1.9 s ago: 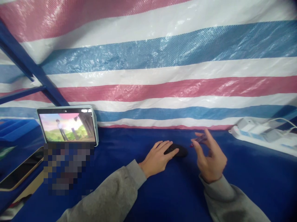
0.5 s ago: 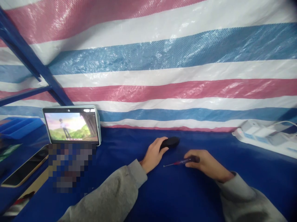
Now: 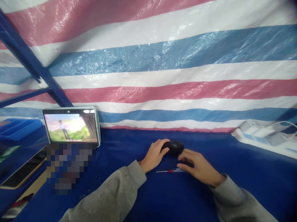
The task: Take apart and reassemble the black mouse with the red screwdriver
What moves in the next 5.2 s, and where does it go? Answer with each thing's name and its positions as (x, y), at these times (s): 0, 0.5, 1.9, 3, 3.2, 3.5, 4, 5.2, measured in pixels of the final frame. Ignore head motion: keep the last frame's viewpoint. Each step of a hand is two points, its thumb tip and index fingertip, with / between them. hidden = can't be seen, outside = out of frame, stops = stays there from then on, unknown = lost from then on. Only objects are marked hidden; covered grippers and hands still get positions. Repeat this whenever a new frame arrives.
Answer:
black mouse base: (173, 150) (175, 154) stops
black mouse top shell: (173, 147) (174, 150) (176, 147) (173, 139) stops
green and orange circuit board: hidden hidden (172, 154) (172, 154) (172, 154) (172, 154) (173, 151) (176, 146)
left hand: (169, 148)/(170, 142) (169, 148)/(171, 144) (169, 150)/(171, 142) (166, 147)/(168, 139) (167, 149)/(167, 141) (168, 152)/(169, 150) (169, 149)/(172, 148) (167, 149)/(172, 144)
right hand: (179, 164)/(180, 162) (178, 157)/(176, 142) (182, 149)/(181, 141) (185, 148)/(182, 141) (186, 148)/(183, 141) (187, 147)/(184, 141) (183, 151)/(181, 143) (182, 151)/(180, 142)

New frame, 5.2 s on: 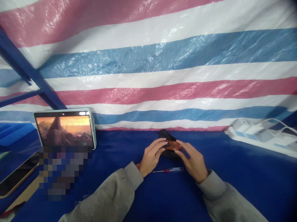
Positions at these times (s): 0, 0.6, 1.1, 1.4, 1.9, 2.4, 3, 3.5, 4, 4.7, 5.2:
green and orange circuit board: (171, 146) (172, 147) (172, 147) (172, 147) (172, 147) (172, 151) (170, 155) (170, 155) (170, 155) (168, 148) (168, 151)
left hand: (163, 149)/(168, 144) (169, 151)/(168, 140) (168, 151)/(167, 143) (168, 151)/(167, 143) (168, 153)/(168, 141) (170, 155)/(171, 147) (166, 155)/(168, 152) (167, 156)/(168, 152) (167, 156)/(168, 153) (164, 150)/(165, 147) (164, 151)/(166, 147)
right hand: (177, 151)/(176, 142) (179, 149)/(179, 156) (176, 153)/(175, 142) (176, 152)/(176, 141) (177, 152)/(177, 143) (179, 150)/(179, 157) (183, 147)/(179, 151) stops

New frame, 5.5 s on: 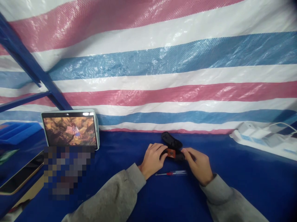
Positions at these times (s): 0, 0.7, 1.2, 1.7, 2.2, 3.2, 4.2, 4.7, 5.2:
black mouse top shell: (172, 141) (172, 141) (173, 142) (174, 146) (174, 149) (174, 154) stops
left hand: (166, 153)/(169, 148) (167, 153)/(169, 148) (166, 154)/(168, 152) (167, 152)/(166, 137) (169, 156)/(169, 140) (171, 164)/(171, 141) (170, 163)/(171, 143) stops
right hand: (184, 150)/(182, 155) (184, 150)/(181, 145) (184, 150)/(181, 148) (187, 147)/(187, 146) (184, 150)/(183, 143) (177, 159)/(174, 146) (176, 160)/(171, 148) stops

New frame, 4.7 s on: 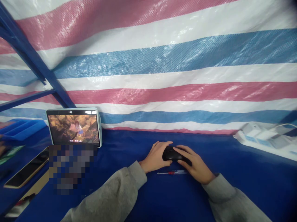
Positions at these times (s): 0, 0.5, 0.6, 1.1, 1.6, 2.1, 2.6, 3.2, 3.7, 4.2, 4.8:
red screwdriver: (173, 173) (173, 173) (173, 173) (173, 173) (173, 173) (173, 173) (176, 159) (185, 148) (185, 148) (186, 149) (200, 149)
black mouse base: (176, 158) (176, 159) (176, 159) (176, 157) (176, 152) (172, 149) stops
left hand: (172, 163)/(174, 143) (172, 163)/(174, 144) (172, 163)/(174, 144) (173, 161)/(171, 143) (174, 156)/(174, 145) (167, 146)/(170, 144) (159, 139)/(164, 143) (168, 147)/(169, 146) (168, 147)/(169, 147) (170, 149)/(171, 149) (174, 156)/(177, 149)
right hand: (179, 159)/(173, 148) (179, 159)/(173, 149) (179, 159)/(173, 149) (179, 158)/(175, 147) (180, 153)/(178, 147) (180, 175)/(182, 170) (183, 161)/(183, 161) (191, 149)/(191, 146) (192, 149)/(192, 147) (192, 149)/(192, 147) (208, 147)/(203, 146)

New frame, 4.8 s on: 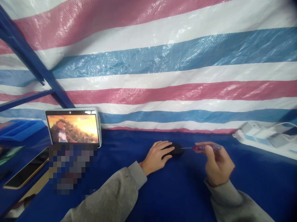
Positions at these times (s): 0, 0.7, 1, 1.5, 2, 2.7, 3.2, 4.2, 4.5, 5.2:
red screwdriver: (200, 148) (197, 149) (196, 149) (196, 150) (195, 149) (194, 145) (190, 140) (192, 145) (195, 145) (195, 144)
black mouse base: (172, 149) (175, 151) (176, 153) (177, 155) (178, 154) (177, 152) (175, 150) (179, 153) stops
black mouse top shell: (173, 153) (176, 155) (177, 157) (178, 158) (179, 158) (178, 156) (176, 153) (180, 156) stops
left hand: (173, 156)/(177, 149) (172, 157)/(178, 152) (173, 159)/(179, 154) (174, 160)/(179, 155) (175, 161)/(179, 155) (174, 160)/(179, 153) (172, 156)/(177, 150) (169, 158)/(182, 153) stops
right hand: (207, 146)/(202, 145) (198, 148)/(196, 146) (197, 149)/(199, 142) (197, 149)/(200, 141) (200, 150)/(202, 143) (199, 145)/(200, 136) (189, 140)/(191, 134) (189, 147)/(195, 139) (196, 146)/(203, 137) (195, 145)/(201, 135)

